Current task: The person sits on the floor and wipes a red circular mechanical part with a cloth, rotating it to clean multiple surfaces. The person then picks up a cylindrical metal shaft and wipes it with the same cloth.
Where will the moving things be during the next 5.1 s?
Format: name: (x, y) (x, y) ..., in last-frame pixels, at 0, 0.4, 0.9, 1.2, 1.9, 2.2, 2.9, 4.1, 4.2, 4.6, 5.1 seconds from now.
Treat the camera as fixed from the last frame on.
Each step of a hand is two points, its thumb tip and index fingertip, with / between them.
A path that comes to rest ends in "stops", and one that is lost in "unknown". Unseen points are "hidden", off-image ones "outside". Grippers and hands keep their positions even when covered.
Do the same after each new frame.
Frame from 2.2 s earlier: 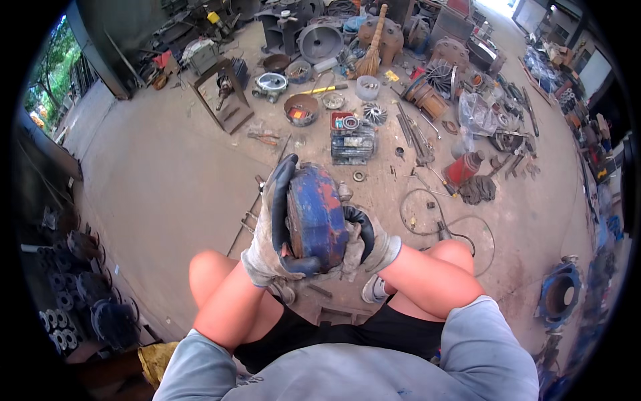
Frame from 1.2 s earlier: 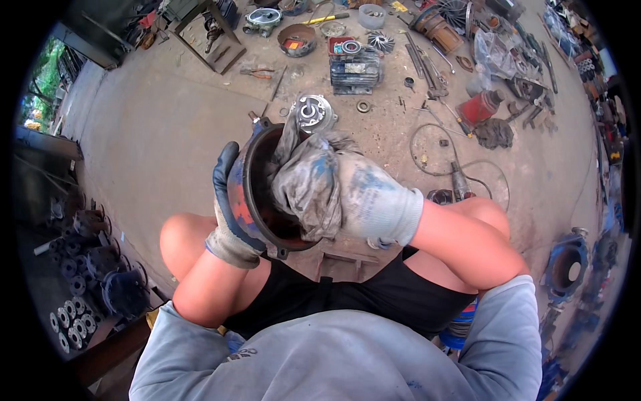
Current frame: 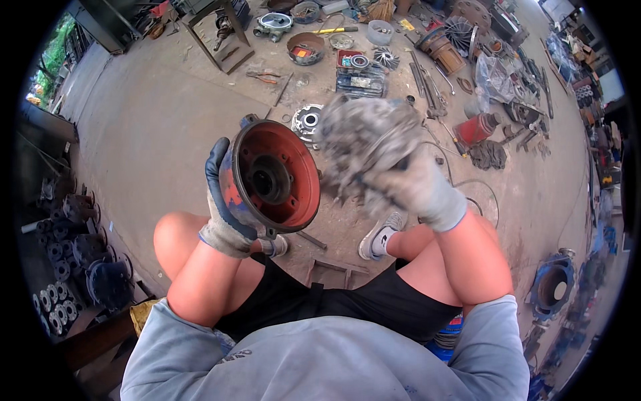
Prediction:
round blue and red metal housing: (270, 176) (268, 178) (264, 189) (254, 191) (285, 169) (298, 154) (301, 109) (230, 147) (231, 152) (253, 153) (279, 126)
dirty grey cloth: (366, 142) (301, 176) (341, 198) (313, 176) (323, 203) (328, 207) (342, 184) (280, 153) (272, 163) (283, 169) (308, 192)
left hand: (233, 152)/(269, 128) (233, 141)/(279, 124) (217, 149)/(269, 128) (222, 149)/(276, 132) (254, 144)/(273, 132) (289, 144)/(258, 105) (205, 99)/(248, 79) (198, 122)/(217, 124) (200, 126)/(217, 129) (238, 128)/(248, 129) (264, 161)/(255, 154)
right hand: (364, 173)/(351, 150) (301, 209)/(284, 190) (379, 173)/(359, 140) (327, 207)/(302, 183) (324, 149)/(300, 149) (326, 174)/(311, 164) (378, 105)/(325, 108) (275, 178)/(281, 137) (270, 198)/(261, 150) (279, 180)/(278, 170) (299, 150)/(294, 152)

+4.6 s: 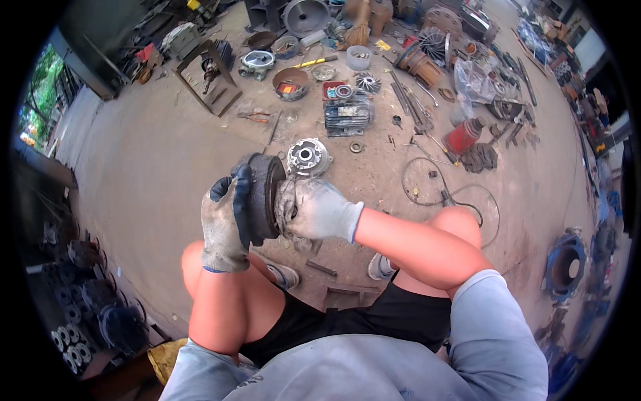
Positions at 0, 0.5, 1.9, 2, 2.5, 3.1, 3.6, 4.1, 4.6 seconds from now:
round blue and red metal housing: (260, 197) (281, 171) (295, 175) (295, 156) (197, 151) (215, 158) (216, 167) (238, 176) (244, 178)
dirty grey cloth: (288, 209) (315, 227) (329, 214) (331, 205) (378, 156) (355, 164) (360, 180) (317, 166) (323, 163)
left hand: (245, 177)/(252, 176) (273, 205)/(263, 199) (291, 173)/(291, 169) (301, 178)/(294, 164) (182, 141)/(198, 142) (196, 147)/(212, 145) (200, 149)/(218, 160) (183, 159)/(215, 138) (190, 157)/(220, 138)
right hand: (286, 219)/(283, 210) (302, 190)/(297, 193) (323, 172)/(317, 177) (341, 154)/(321, 163) (401, 155)/(391, 117) (371, 146)/(372, 135) (369, 180)/(364, 158) (320, 162)/(318, 124) (327, 172)/(319, 135)

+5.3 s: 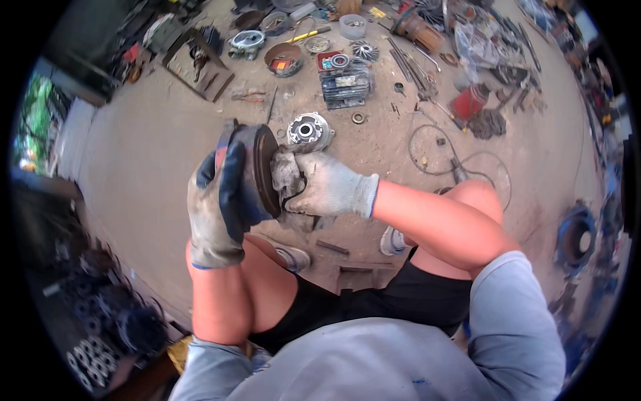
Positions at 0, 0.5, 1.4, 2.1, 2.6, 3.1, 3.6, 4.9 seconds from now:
round blue and red metal housing: (250, 172) (263, 162) (274, 149) (292, 160) (269, 138) (265, 181) (260, 155) (253, 136)
dirty grey cloth: (288, 180) (319, 214) (317, 203) (327, 201) (320, 192) (323, 215) (346, 193) (301, 205)
left hand: (232, 147)/(246, 141) (267, 202)/(265, 186) (287, 178)/(250, 152) (264, 123)/(281, 122) (231, 145)/(254, 157) (234, 165)/(256, 154) (269, 199)/(264, 188) (230, 164)/(231, 149)
right hand: (288, 203)/(282, 179) (300, 170)/(293, 168) (306, 141)/(297, 137) (315, 160)/(314, 157) (319, 141)/(302, 138) (308, 195)/(294, 178) (333, 168)/(298, 156) (303, 172)/(292, 135)

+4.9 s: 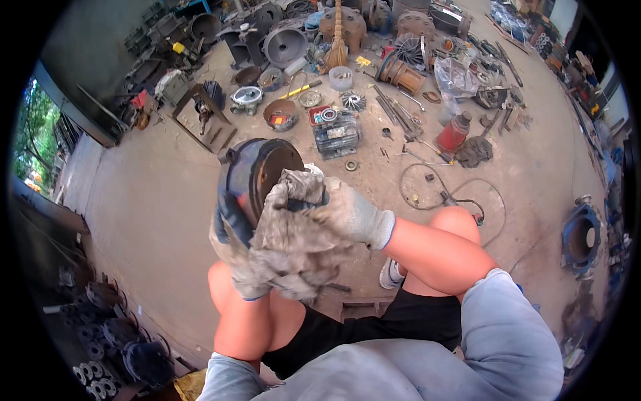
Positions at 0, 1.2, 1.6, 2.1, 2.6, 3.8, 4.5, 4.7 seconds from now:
round blue and red metal housing: (258, 182) (293, 196) (263, 212) (248, 217) (254, 193) (240, 198) (262, 230) (259, 224)
dirty grey cloth: (296, 236) (372, 229) (344, 205) (318, 157) (286, 173) (318, 193) (343, 182) (339, 180)
left hand: (242, 203)/(242, 193) (290, 237)/(274, 217) (230, 193)/(249, 190) (179, 210)/(208, 183) (196, 184)/(226, 167) (180, 205)/(201, 176) unknown
right hand: (297, 209)/(288, 182) (341, 203)/(319, 197) (360, 197)/(350, 174) (319, 176)/(310, 137) (292, 189)/(278, 168) (318, 205)/(310, 196) (337, 203)/(329, 203) (333, 206)/(323, 206)

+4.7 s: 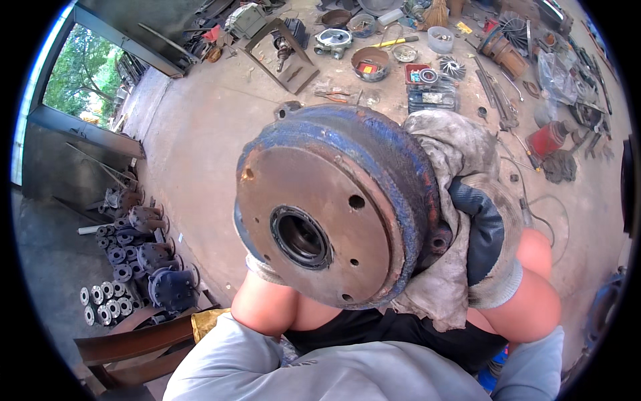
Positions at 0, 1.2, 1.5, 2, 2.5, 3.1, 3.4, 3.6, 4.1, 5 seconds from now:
round blue and red metal housing: (335, 206) (387, 213) (396, 199) (308, 161) (337, 161) (314, 163) (355, 164) (374, 179) (354, 168) (352, 184)
dirty grey cloth: (451, 170) (456, 120) (467, 232) (427, 210) (388, 203) (398, 193) (407, 217) (412, 222) (448, 124) (393, 188)
left hand: (251, 167)/(306, 137) (269, 210)/(342, 174) (312, 226)/(338, 188) (272, 156)/(291, 151) (325, 166)/(327, 168) (279, 144)/(299, 148) (339, 177)/(338, 176) (364, 188)/(358, 196) (335, 136)/(345, 142) (342, 181)/(340, 134)
right hand: (434, 202)/(421, 197) (476, 163)/(440, 163) (457, 145)/(421, 145) (423, 145)/(402, 141) (362, 175)/(357, 166) (404, 140)/(387, 139) (373, 168)/(356, 172) (373, 174)/(368, 175) (380, 149)/(381, 136) (399, 205)/(388, 183)

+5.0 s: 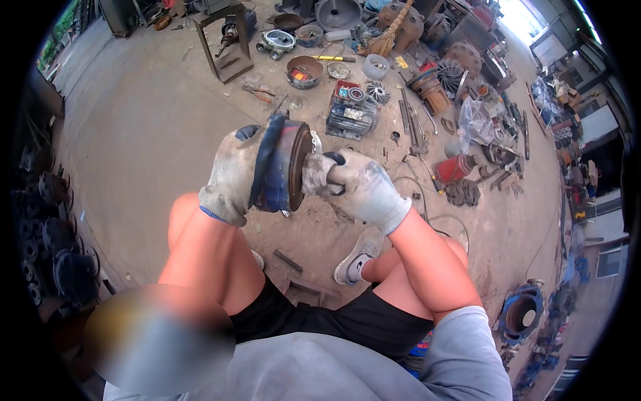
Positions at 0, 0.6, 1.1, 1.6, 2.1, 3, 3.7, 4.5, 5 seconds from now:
round blue and red metal housing: (282, 165) (281, 183) (292, 151) (299, 164) (289, 160) (288, 148) (290, 157) (317, 149) (299, 118)
dirty grey cloth: (319, 174) (309, 234) (342, 218) (320, 214) (329, 208) (339, 177) (364, 181) (350, 240) (356, 195)
left hand: (272, 162)/(284, 116) (276, 166)/(284, 152) (272, 190)/(268, 166) (300, 174)/(295, 155) (278, 145)/(281, 127) (255, 121)/(270, 118) (206, 113)/(257, 95) (236, 96)/(294, 88) (208, 83)/(274, 62)
right hand: (322, 191)/(315, 169) (293, 192)/(288, 192) (333, 153)/(316, 152) (326, 157)/(315, 158) (316, 198)/(308, 177) (344, 199)/(338, 179) (380, 127)/(377, 123) (384, 145)/(362, 120) (372, 112)/(363, 74)

